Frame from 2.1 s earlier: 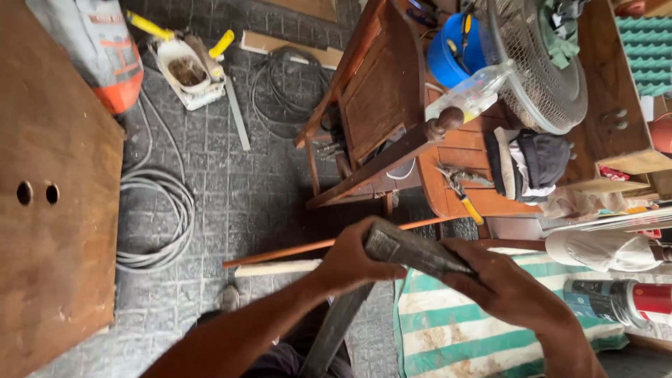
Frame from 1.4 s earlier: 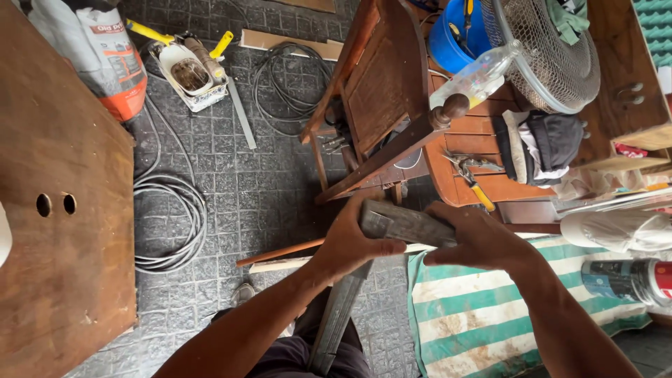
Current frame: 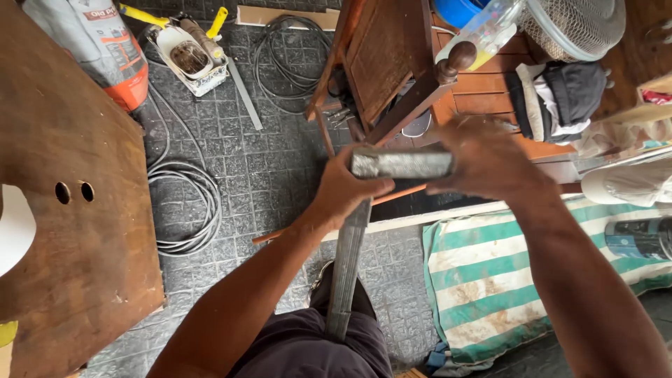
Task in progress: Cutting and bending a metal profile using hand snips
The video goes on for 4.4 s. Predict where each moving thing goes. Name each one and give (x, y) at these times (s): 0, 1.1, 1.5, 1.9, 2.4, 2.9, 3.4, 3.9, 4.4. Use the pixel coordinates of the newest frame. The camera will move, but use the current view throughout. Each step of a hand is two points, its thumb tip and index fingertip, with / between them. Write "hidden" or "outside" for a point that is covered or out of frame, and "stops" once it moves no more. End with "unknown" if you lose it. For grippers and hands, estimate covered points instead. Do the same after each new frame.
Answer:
gray metal channel profile: (357, 218) (382, 192) (465, 233) (513, 275) (516, 262) (429, 276) (435, 277) (481, 277) (466, 284)
left hand: (398, 189)/(377, 154) (368, 150)/(329, 85) (435, 235)/(427, 199) (515, 308)/(508, 282) (490, 301)/(481, 243) (410, 316)/(406, 289) (422, 321)/(417, 284) (436, 309)/(445, 278) (426, 314)/(441, 283)
right hand: (419, 194)/(429, 141) (455, 259)/(460, 238) (589, 257)/(594, 240) (577, 257)/(547, 241) (566, 219)/(541, 212) (427, 253)/(431, 246) (476, 245)/(470, 232) (562, 260)/(542, 242) (529, 256)/(513, 252)

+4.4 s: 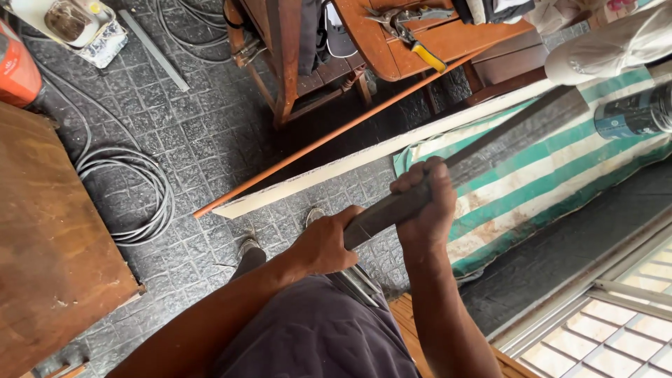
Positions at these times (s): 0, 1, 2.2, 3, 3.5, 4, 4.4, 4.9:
gray metal channel profile: (383, 215) (359, 175) (347, 193) (324, 207) (330, 207) (333, 207) (354, 194) (360, 201)
left hand: (347, 256)/(364, 219) (349, 204)/(344, 195) (348, 246)/(336, 248) (327, 259)/(320, 267) (345, 258)/(336, 255) (350, 250)/(346, 242) (342, 244)/(360, 211) (353, 264)/(364, 226)
right hand: (441, 169)/(430, 168) (358, 185)/(365, 160) (323, 205)/(344, 200) (301, 225)/(318, 220) (337, 240)/(335, 213) (341, 241)/(340, 227) (365, 205)/(357, 192) (425, 52)/(410, 63)

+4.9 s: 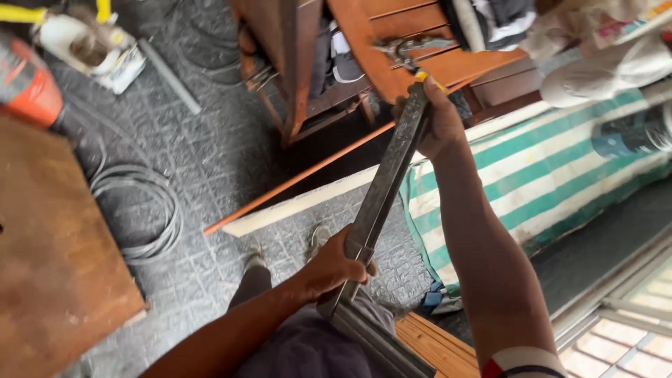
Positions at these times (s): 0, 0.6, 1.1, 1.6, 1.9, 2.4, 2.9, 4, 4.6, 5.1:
gray metal channel profile: (372, 218) (375, 244) (378, 245) (374, 242) (367, 248) (370, 250) (367, 243) (458, 159) (454, 115) (468, 84)
left hand: (366, 279)/(375, 242) (368, 303)/(383, 260) (370, 309)/(379, 262) (354, 261)/(367, 242) (332, 230)/(353, 238) (332, 220)/(352, 230) (340, 226)/(341, 226) (409, 116)/(404, 98) (422, 105)/(396, 85) (437, 60)/(418, 60)
right hand: (431, 81)/(417, 91) (430, 108)/(430, 114) (458, 122)/(462, 124) (502, 169)/(514, 170) (501, 236)/(491, 238) (509, 294)/(513, 285) (534, 277)/(500, 263) (483, 228)/(466, 194) (446, 191)/(424, 175) (450, 166)/(431, 145)

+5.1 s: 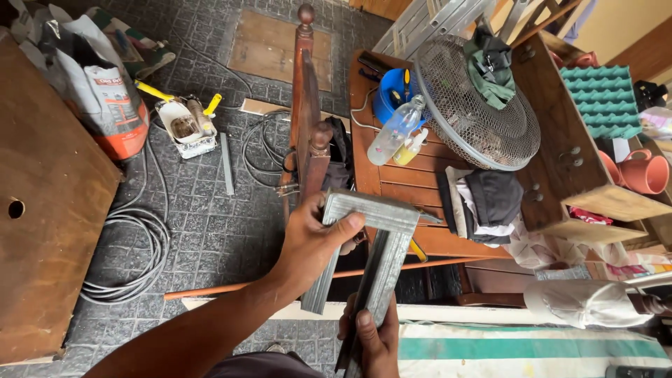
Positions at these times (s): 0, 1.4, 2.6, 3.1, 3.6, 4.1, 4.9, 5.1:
gray metal channel profile: (391, 247) (284, 184) (255, 322) (334, 376) (320, 359) (275, 313) (290, 339) (304, 342)
left hand: (360, 219)/(352, 214) (218, 174)/(232, 175) (280, 328)/(279, 304) outside/(357, 353) (347, 373)/(344, 321) (299, 305)/(288, 286) (307, 331)/(303, 318) (313, 343)/(315, 329)
right hand: (362, 312)/(361, 289) (331, 296)/(339, 247) (308, 272)/(319, 245) (371, 362)/(348, 304) (395, 333)/(344, 291) (386, 368)/(346, 332) (321, 344)/(325, 303) (310, 324)/(321, 308)

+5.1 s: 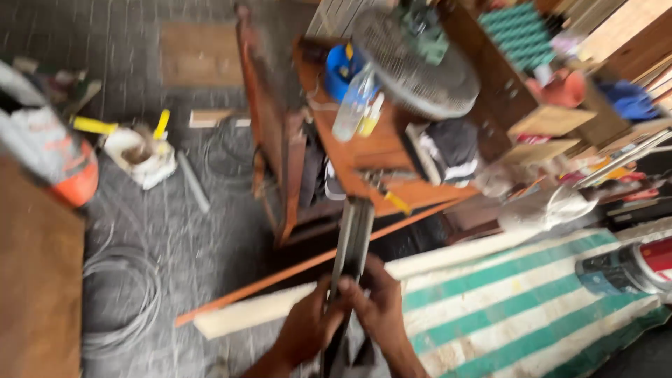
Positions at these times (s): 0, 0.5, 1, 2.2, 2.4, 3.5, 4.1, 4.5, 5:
gray metal channel profile: (340, 299) (342, 334) (341, 331) (346, 338) (344, 336) (346, 345) (343, 336) (351, 327) (325, 272)
left hand: (348, 298)/(344, 288) (354, 319)/(346, 287) (385, 269)/(362, 241) (374, 276)/(368, 245) (375, 277)/(368, 247) (381, 298)/(384, 270) (386, 306)/(376, 236) (367, 357)/(369, 278) (338, 289)/(334, 266)
right hand: (342, 280)/(346, 267) (341, 303)/(344, 280) (329, 304)/(346, 289) (331, 327)/(362, 316) (333, 323)/(358, 312) (345, 329)/(342, 315) (346, 315)/(341, 294) (358, 321)/(365, 289) (476, 284)/(474, 275)

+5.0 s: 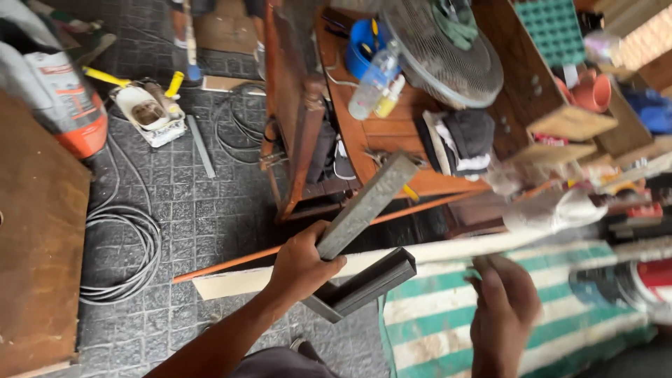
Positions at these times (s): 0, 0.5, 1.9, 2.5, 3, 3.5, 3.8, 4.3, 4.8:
gray metal channel profile: (332, 244) (338, 254) hidden hidden (271, 311) (270, 306) (261, 300) (265, 315) (259, 314)
left hand: (343, 261)/(341, 240) (340, 285)/(340, 237) (303, 311)/(291, 298) unknown
right hand: (481, 272)/(480, 263) (361, 246)/(348, 242) unknown

